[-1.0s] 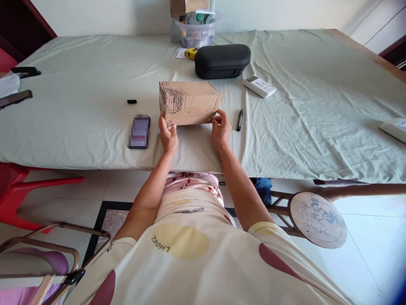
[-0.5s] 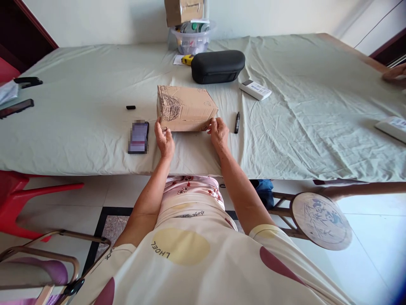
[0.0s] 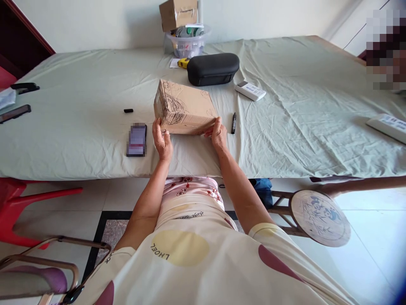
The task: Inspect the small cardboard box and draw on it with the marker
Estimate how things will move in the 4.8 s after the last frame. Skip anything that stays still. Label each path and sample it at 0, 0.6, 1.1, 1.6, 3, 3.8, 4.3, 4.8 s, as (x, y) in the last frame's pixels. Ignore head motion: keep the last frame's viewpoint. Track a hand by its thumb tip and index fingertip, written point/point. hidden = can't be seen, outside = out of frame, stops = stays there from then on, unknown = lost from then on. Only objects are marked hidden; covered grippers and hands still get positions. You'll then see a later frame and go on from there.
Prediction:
small cardboard box with scribbles: (185, 108) (179, 97) (198, 96) (195, 86) (197, 96) (195, 96) (196, 97) (192, 98)
left hand: (166, 130)/(158, 118) (173, 115)/(173, 104) (194, 100)/(198, 90) (193, 98)/(196, 88) (186, 112)/(177, 95) (186, 134)/(180, 129) (182, 134)/(182, 132) (182, 136)/(180, 133)
right hand: (220, 116)/(204, 133) (196, 124)/(201, 133) (218, 116)/(220, 103) (192, 110)/(191, 95) (202, 121)/(209, 99) (196, 132)/(203, 131) (200, 131)/(204, 131) (204, 134)/(202, 133)

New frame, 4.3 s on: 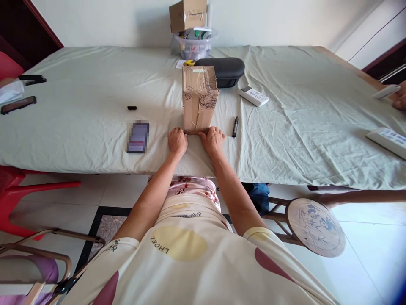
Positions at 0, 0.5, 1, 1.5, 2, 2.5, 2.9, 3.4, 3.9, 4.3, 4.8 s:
black marker: (235, 127) (235, 127) (235, 127) (235, 127) (235, 127) (235, 127) (235, 127) (233, 125) (231, 124) (227, 124) (233, 116)
left hand: (184, 135)/(184, 132) (184, 136)/(182, 133) (179, 136)/(180, 128) (190, 104)/(185, 85) (186, 96)/(190, 88) (189, 95)/(193, 89) (188, 95)/(191, 90) (191, 94)/(191, 92) (192, 92)/(192, 93) (192, 95)/(192, 91) (193, 106)/(193, 91)
right hand: (202, 133)/(206, 132) (205, 135)/(203, 135) (211, 134)/(208, 125) (206, 135)/(206, 127) (206, 135)/(206, 129) (205, 134)/(206, 128) (205, 135)/(206, 128) (221, 130)/(222, 120) (225, 132)/(226, 127) (227, 128)/(225, 123) (219, 121)/(232, 102)

